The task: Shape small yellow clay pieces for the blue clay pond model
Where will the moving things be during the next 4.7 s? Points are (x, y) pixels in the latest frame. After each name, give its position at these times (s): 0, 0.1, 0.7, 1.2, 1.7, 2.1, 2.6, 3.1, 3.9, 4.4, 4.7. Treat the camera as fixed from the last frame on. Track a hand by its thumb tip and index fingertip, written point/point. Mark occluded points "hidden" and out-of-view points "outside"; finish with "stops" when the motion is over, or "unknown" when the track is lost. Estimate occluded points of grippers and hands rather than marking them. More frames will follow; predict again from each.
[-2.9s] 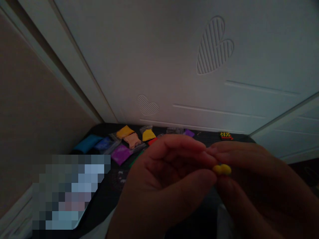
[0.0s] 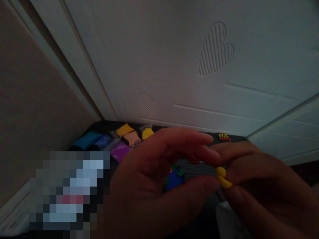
small yellow clay figure: (223, 177) (224, 179) (227, 192) (227, 198) hidden hidden hidden hidden hidden (211, 167) (211, 168)

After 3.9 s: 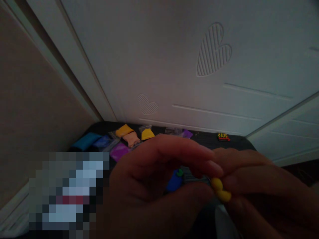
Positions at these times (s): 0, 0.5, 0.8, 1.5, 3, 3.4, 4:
small yellow clay figure: hidden (208, 171) (208, 171) (209, 168) (196, 159) (191, 154) (209, 167)
dark pink curved tweezers: hidden hidden hidden hidden hidden (235, 182) (234, 205)

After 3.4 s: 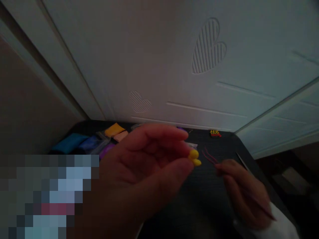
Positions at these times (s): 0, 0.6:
small yellow clay figure: (194, 157) (211, 168)
dark pink curved tweezers: (237, 182) (238, 206)
left hand: (197, 163)/(187, 137) (212, 170)/(203, 146)
right hand: (224, 184)/(215, 171) (227, 181)/(220, 167)

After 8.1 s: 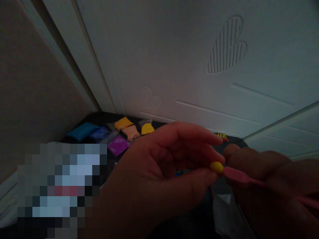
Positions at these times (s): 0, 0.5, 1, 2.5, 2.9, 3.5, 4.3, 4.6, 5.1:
small yellow clay figure: (217, 167) (220, 167) (219, 168) (215, 165) (214, 160) (217, 170) (218, 176) (210, 162) (215, 171)
left hand: (214, 180)/(220, 140) (219, 183)/(223, 139) (214, 183)/(223, 144) (210, 178)/(223, 141) (212, 172)/(217, 137) (219, 183)/(228, 150) (219, 191)/(234, 158) (206, 167)/(211, 140) (215, 176)/(214, 149)

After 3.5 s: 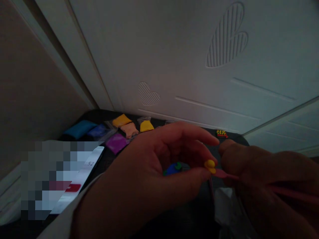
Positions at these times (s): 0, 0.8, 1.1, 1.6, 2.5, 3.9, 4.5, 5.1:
small yellow clay figure: (210, 166) (211, 171) (204, 157) (208, 166) (207, 153) (207, 152) (199, 143) (191, 178)
left hand: (212, 178)/(222, 145) (212, 186)/(227, 153) (200, 163)/(205, 135) (208, 172)/(208, 145) (202, 157)/(203, 135) (207, 153)/(206, 132) (197, 139)/(204, 131) (193, 179)/(192, 168)

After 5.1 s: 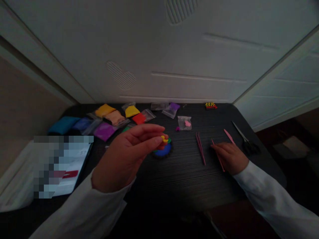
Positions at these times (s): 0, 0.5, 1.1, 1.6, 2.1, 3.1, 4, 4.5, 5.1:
small yellow clay figure: (164, 139) (156, 173) (156, 174) (157, 174) (154, 176) (154, 182) (155, 182) (155, 180) (155, 179)
left hand: (165, 140)/(164, 130) (155, 179)/(157, 168) (149, 181)/(153, 172) (154, 180)/(154, 172) (151, 182)/(151, 173) (151, 190)/(151, 179) (153, 190)/(153, 179) (152, 187)/(153, 179) (155, 184)/(155, 178)
right hand: (219, 154)/(211, 147) (215, 163)/(209, 153) (206, 177)/(200, 166) (194, 176)/(188, 169) stops

